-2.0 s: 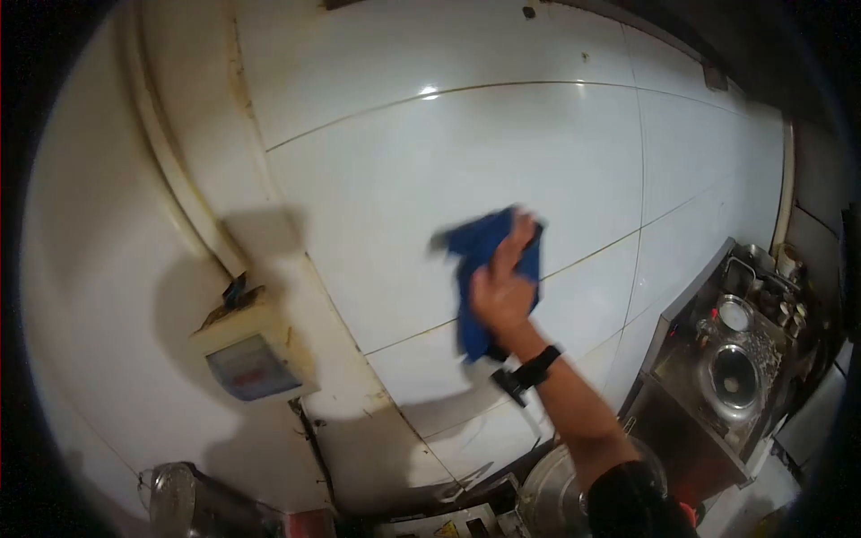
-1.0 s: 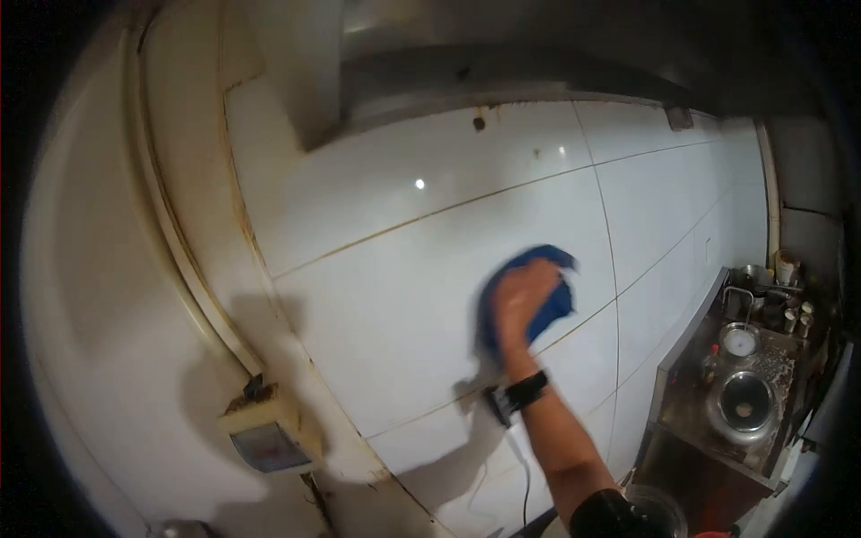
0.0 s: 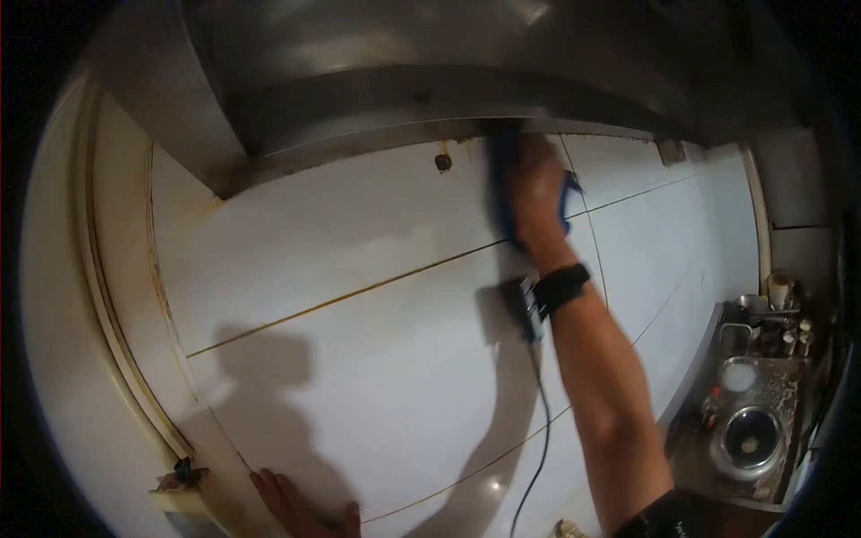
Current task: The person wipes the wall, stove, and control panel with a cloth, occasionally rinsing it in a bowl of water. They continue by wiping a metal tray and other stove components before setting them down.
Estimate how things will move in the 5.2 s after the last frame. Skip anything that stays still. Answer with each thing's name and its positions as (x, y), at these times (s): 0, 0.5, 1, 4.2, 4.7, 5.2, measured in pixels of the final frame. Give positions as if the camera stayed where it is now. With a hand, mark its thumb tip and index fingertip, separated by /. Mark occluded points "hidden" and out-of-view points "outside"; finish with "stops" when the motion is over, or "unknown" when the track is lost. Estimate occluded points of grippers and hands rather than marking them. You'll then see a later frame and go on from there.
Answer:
blue cloth: (522, 182) (483, 204) (479, 192) hidden (503, 480) (524, 490)
right hand: (501, 157)/(497, 148) (484, 162)/(473, 143) (492, 179)/(481, 156) unknown

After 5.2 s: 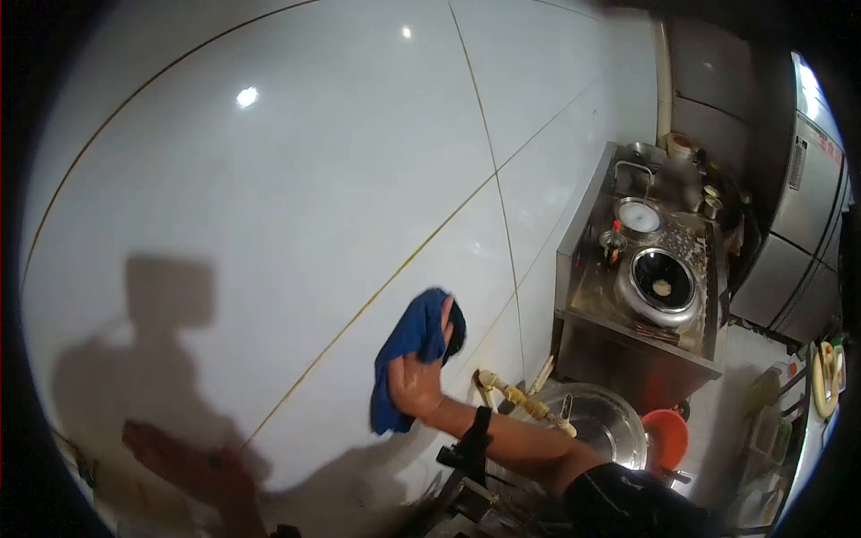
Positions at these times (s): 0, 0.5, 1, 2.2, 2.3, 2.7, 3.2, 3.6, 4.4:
blue cloth: (417, 352) (433, 308) (337, 451) (392, 442) (366, 464) (411, 376) (516, 531) (709, 516) hidden
right hand: (410, 337)/(437, 299) (438, 285)/(459, 250) (334, 472)/(317, 444) (387, 426)/(405, 400) (332, 461)/(335, 427) (397, 369)/(417, 336) (514, 519)/(492, 511) (693, 519)/(697, 506) unknown

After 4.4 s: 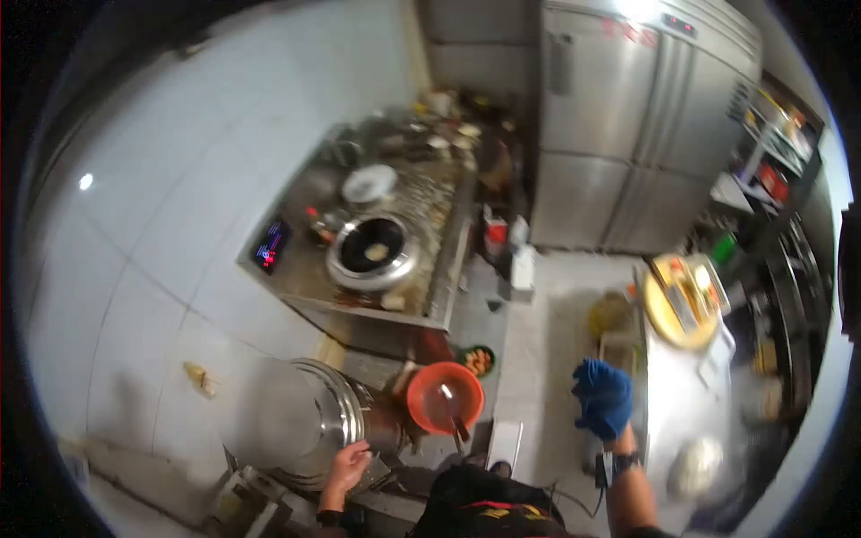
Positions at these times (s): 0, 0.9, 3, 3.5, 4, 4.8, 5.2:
blue cloth: (603, 397) (593, 264) hidden hidden hidden hidden hidden
curved metal faucet: (344, 143) (344, 143) hidden (312, 160) stops
left hand: (367, 454)/(364, 443) (440, 340)/(436, 349) unknown
right hand: (576, 400)/(584, 385) (608, 260)/(601, 260) unknown

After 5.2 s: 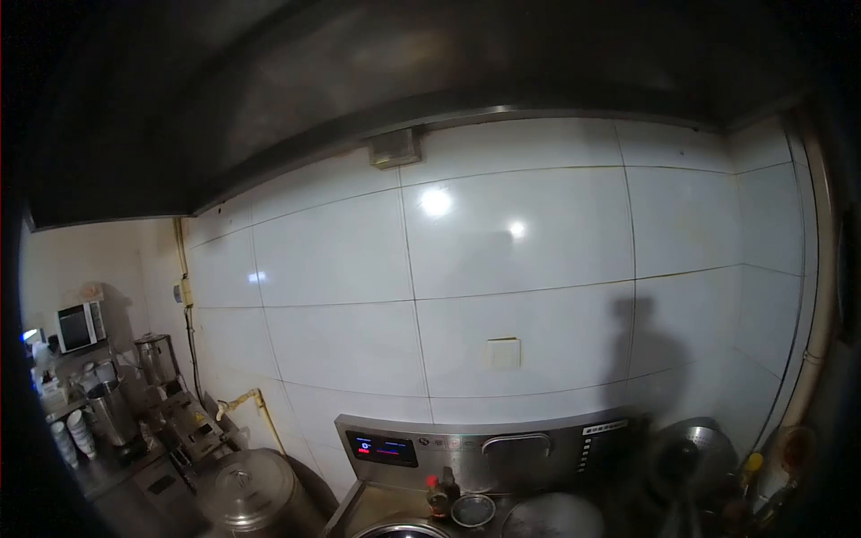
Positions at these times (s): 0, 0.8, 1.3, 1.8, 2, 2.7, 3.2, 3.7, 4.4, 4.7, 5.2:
blue cloth: hidden hidden (528, 537) outside outside outside outside outside outside outside outside

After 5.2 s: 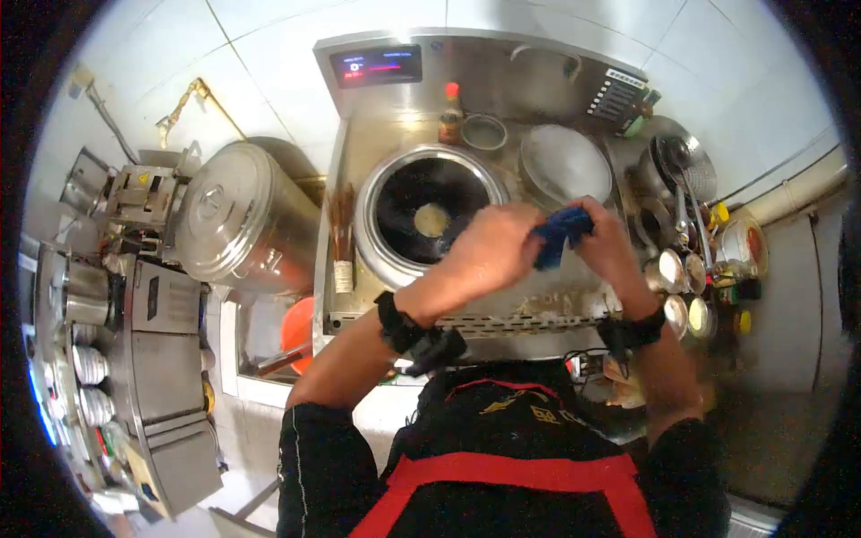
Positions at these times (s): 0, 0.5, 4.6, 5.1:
blue cloth: (561, 233) (655, 177) hidden hidden
left hand: (537, 245)/(543, 233) (384, 212)/(368, 200) unknown
right hand: (568, 237)/(565, 215) (652, 148)/(638, 143) unknown

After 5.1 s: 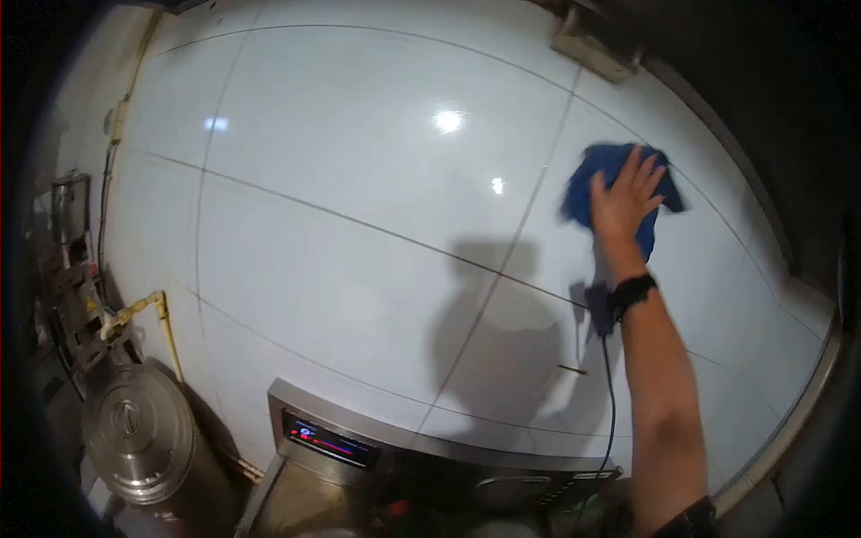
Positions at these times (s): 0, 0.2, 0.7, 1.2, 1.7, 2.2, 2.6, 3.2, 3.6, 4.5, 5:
blue cloth: hidden hidden (369, 382) (398, 323) (354, 307) (635, 383) (394, 368) (449, 409) (338, 382) (261, 357) (260, 245)

